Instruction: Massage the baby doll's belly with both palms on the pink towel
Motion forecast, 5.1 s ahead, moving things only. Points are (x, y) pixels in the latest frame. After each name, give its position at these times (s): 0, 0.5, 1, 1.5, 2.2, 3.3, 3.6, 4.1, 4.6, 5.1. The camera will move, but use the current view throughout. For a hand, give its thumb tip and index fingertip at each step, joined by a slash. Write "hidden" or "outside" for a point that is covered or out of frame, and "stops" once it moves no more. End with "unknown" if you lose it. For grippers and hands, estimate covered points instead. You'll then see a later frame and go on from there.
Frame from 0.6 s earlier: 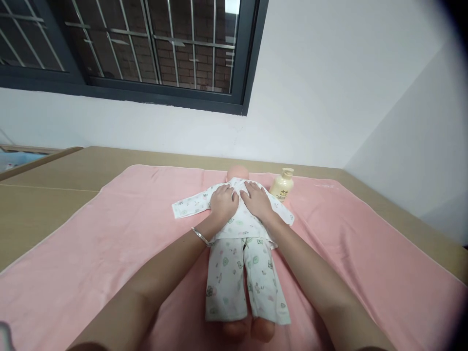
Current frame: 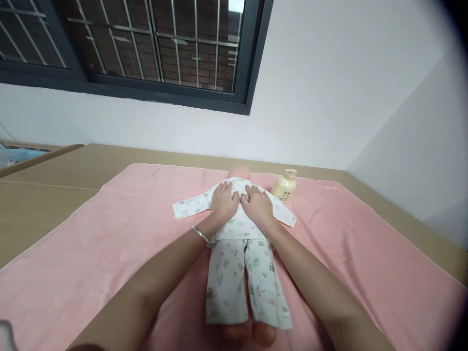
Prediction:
left hand: (235, 191)/(232, 183) (236, 192)/(236, 193) (234, 192)/(233, 184) (237, 193)/(239, 192) (235, 193)/(234, 186) (237, 193)/(238, 189) (237, 193)/(237, 195) (237, 194)/(235, 191) (237, 194)/(235, 189) (238, 194)/(237, 188)

